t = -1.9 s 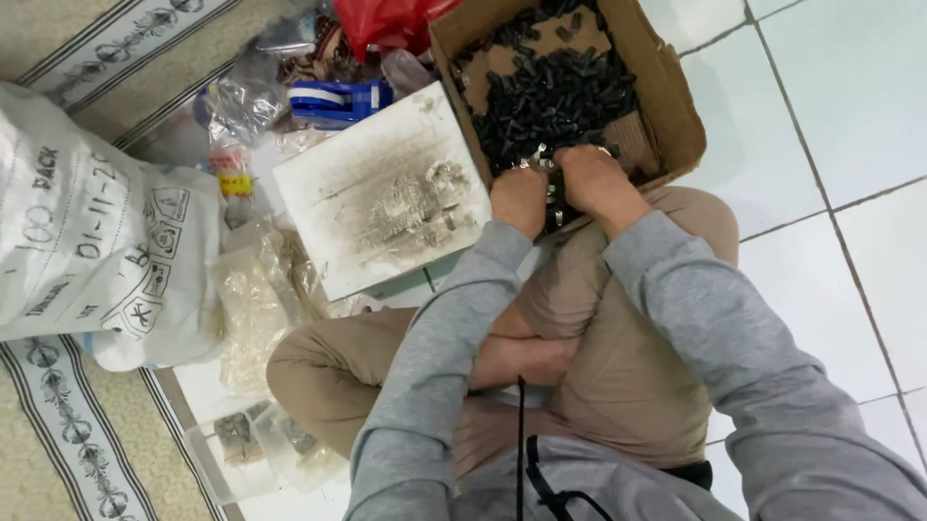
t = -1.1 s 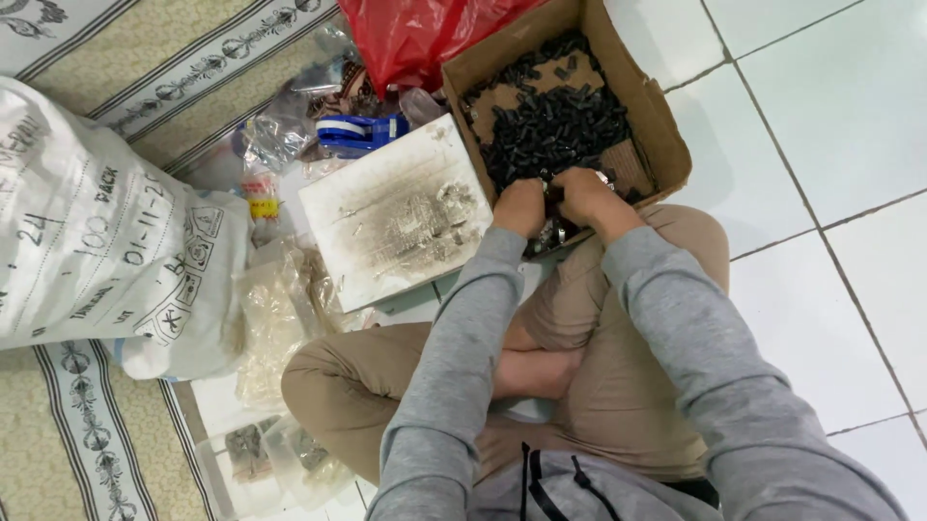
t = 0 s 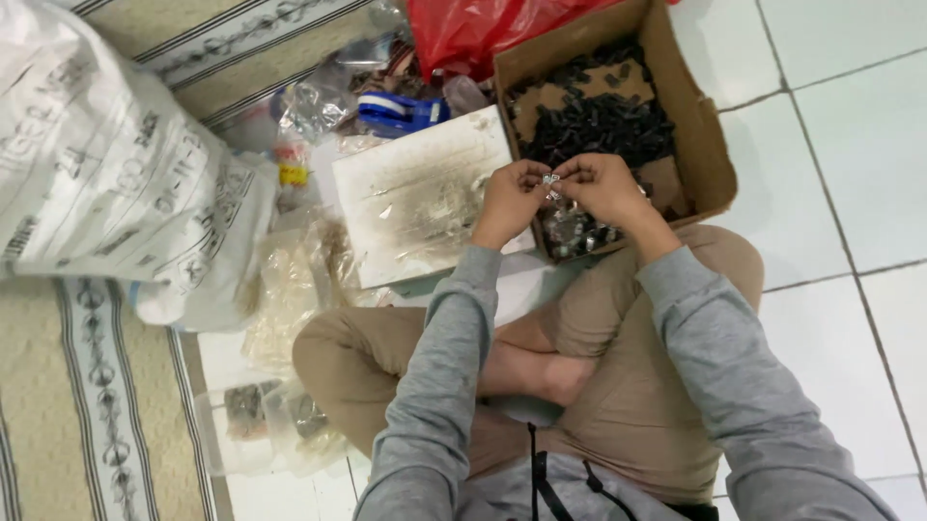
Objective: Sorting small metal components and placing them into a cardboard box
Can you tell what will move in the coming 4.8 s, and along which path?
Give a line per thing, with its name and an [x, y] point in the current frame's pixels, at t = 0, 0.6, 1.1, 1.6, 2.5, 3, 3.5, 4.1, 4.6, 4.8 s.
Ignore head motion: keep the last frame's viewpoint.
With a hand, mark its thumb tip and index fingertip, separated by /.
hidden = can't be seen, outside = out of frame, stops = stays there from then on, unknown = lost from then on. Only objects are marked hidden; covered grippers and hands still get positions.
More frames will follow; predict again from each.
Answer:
small silver metal clips: [552, 184] [426, 198] stops
left hand: [547, 186]/[550, 170] [396, 202]/[397, 182] [573, 206]/[575, 195] [571, 197]/[575, 200] [589, 196]/[591, 191] [584, 191]/[584, 187] [607, 197]/[617, 184] [609, 191]/[617, 191] [606, 194]/[620, 180] [604, 199]/[612, 187]
right hand: [558, 185]/[557, 172] [492, 171]/[481, 163] [626, 212]/[627, 192] [614, 201]/[607, 190] [588, 200]/[594, 199] [672, 195]/[679, 187] [656, 188]/[643, 182] [653, 187]/[641, 185] [652, 191]/[649, 200] [652, 194]/[651, 196]

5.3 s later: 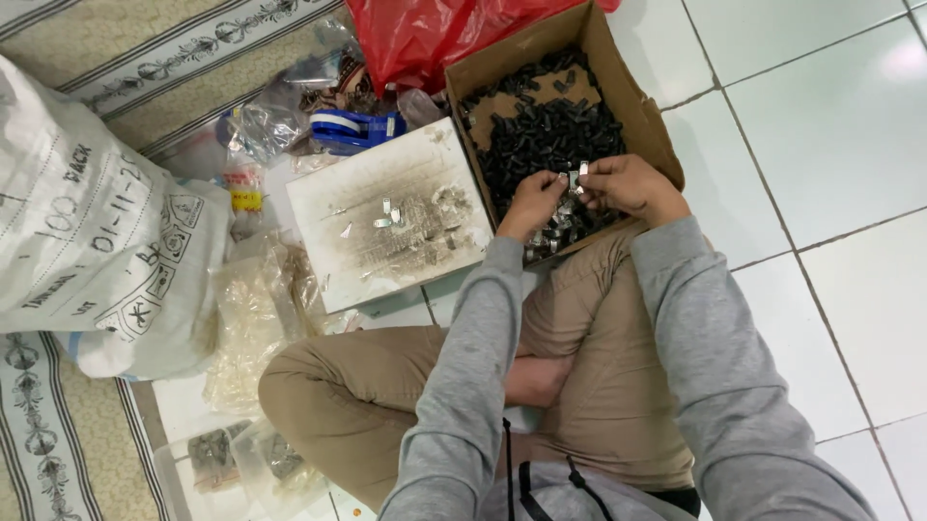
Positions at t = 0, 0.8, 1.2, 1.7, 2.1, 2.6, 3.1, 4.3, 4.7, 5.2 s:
small silver metal clips: [574, 178] [564, 191] [564, 195] [564, 181] [529, 182] [396, 208] [382, 208] stops
left hand: [564, 178]/[565, 184] [561, 178]/[569, 182] [553, 181]/[557, 181] [571, 185]/[571, 178] [524, 186]/[525, 174] [392, 214]/[389, 200] [538, 206]/[540, 211] [542, 194]/[553, 190] [550, 193]/[557, 186] [552, 177]/[555, 174]
right hand: [581, 181]/[579, 183] [572, 194]/[574, 191] [577, 191]/[576, 186] [577, 175]/[577, 174] [586, 184]/[587, 180] [600, 178]/[593, 179] [582, 200]/[586, 194] [568, 196]/[574, 197] [566, 195]/[572, 192] [554, 198]/[552, 186]

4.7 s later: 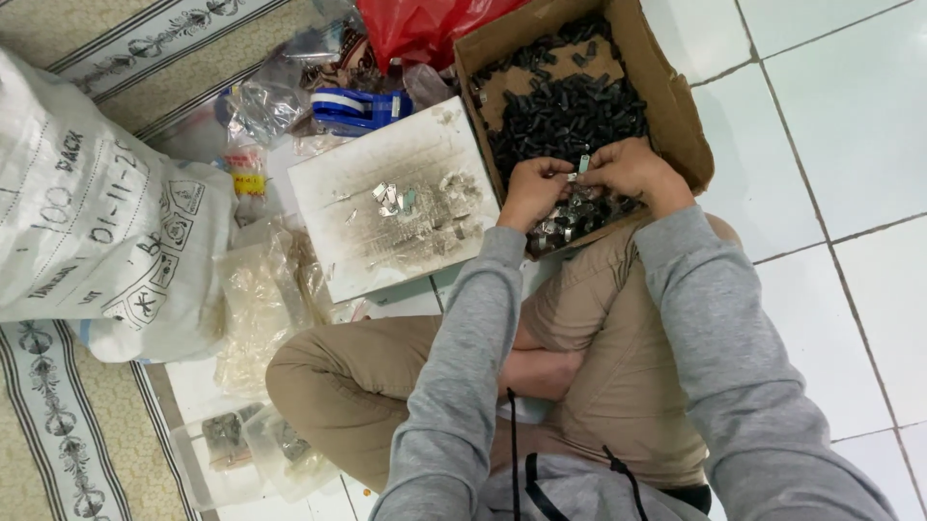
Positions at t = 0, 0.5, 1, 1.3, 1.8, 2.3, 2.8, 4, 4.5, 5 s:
small silver metal clips: [578, 169] [567, 169] hidden hidden hidden hidden [574, 167] [405, 194] hidden hidden
left hand: [565, 178]/[572, 170] [567, 162]/[571, 158] [533, 150]/[547, 136] [532, 157]/[545, 143] [534, 158]/[546, 144] [534, 158]/[547, 144] [548, 160]/[556, 158] [386, 210]/[386, 182] [474, 205]/[479, 185] [546, 211]/[549, 218]
right hand: [582, 182]/[588, 177] [569, 185]/[567, 172] [542, 191]/[549, 174] [549, 199]/[544, 187] [542, 191]/[540, 189] [550, 188]/[549, 190] [581, 178]/[580, 174] [422, 195]/[418, 185] [572, 187]/[569, 177] [581, 196]/[566, 197]

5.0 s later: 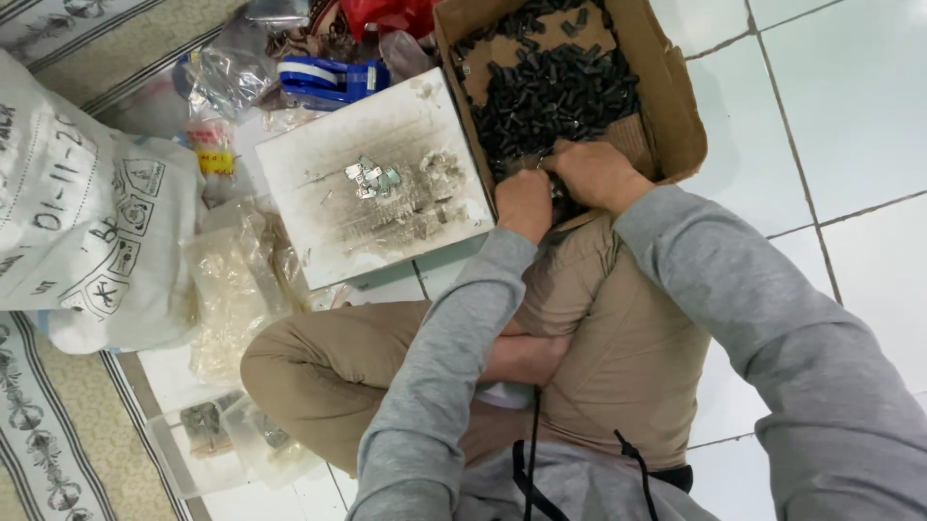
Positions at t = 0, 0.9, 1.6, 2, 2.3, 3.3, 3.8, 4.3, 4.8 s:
small silver metal clips: hidden [550, 155] [543, 154] [550, 150] [553, 152] [367, 174] [356, 184] hidden hidden
left hand: [532, 190]/[535, 197] [546, 160]/[545, 153] [532, 155]/[540, 151] [542, 153]/[547, 149] [542, 153]/[549, 148] [359, 184]/[358, 169] [325, 197]/[324, 172] [519, 173]/[524, 169] [524, 169]/[525, 169]
right hand: [568, 174]/[552, 175] [551, 172]/[548, 163] [563, 158]/[562, 156] [558, 143]/[556, 135] [566, 144]/[561, 134] [377, 167]/[371, 159] [422, 139]/[401, 127] [584, 159]/[577, 150] [575, 147]/[576, 149]

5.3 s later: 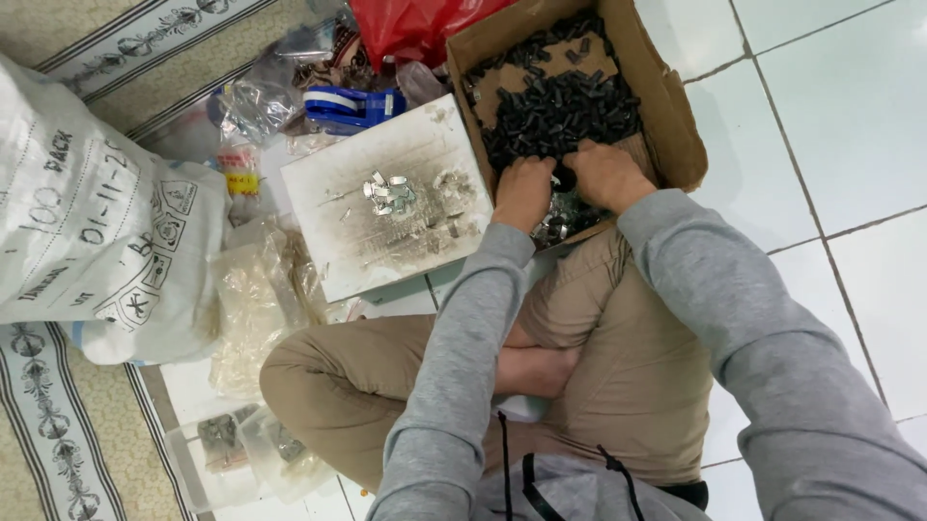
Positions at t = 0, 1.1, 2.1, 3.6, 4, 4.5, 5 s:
left hand: [540, 178]/[553, 165] [529, 194]/[530, 199] [534, 186]/[539, 180] [353, 220]/[356, 189] [376, 219]/[378, 195] [537, 196]/[537, 200] [533, 197]/[535, 206]
right hand: [582, 171]/[573, 172] [571, 180]/[566, 177] [569, 180]/[568, 182] [395, 194]/[388, 189] [494, 161]/[486, 150] [601, 177]/[586, 171] [584, 191]/[580, 183]

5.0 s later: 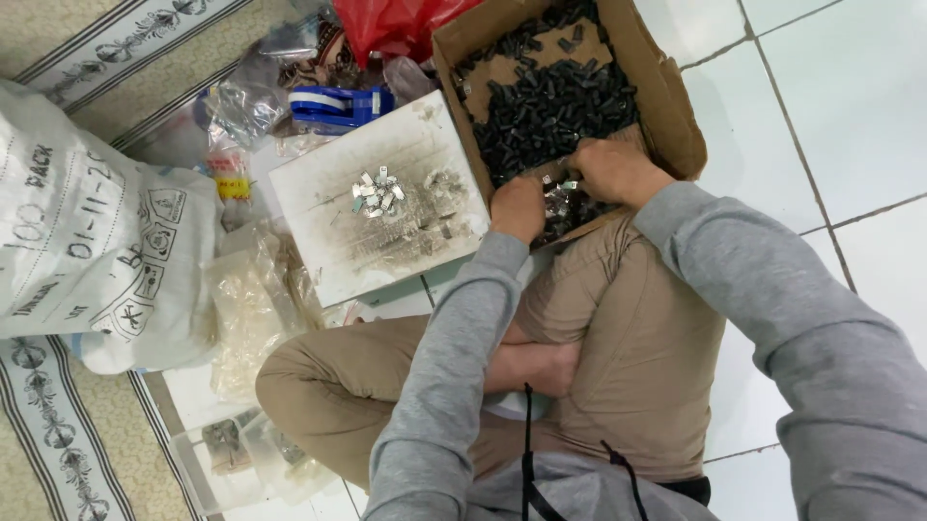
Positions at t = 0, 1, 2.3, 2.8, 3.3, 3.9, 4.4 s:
small silver metal clips: hidden hidden [473, 187] [364, 198] hidden hidden hidden
left hand: [529, 192]/[532, 201] [543, 201]/[545, 208] [470, 180]/[469, 172] [357, 210]/[355, 201] [401, 225]/[401, 208] [548, 203]/[549, 208] [540, 197]/[540, 202]
right hand: [581, 185]/[578, 176] [582, 175]/[585, 181] [478, 186]/[483, 182] [377, 205]/[377, 196] [512, 176]/[509, 160] [587, 186]/[591, 185] [581, 180]/[576, 170]

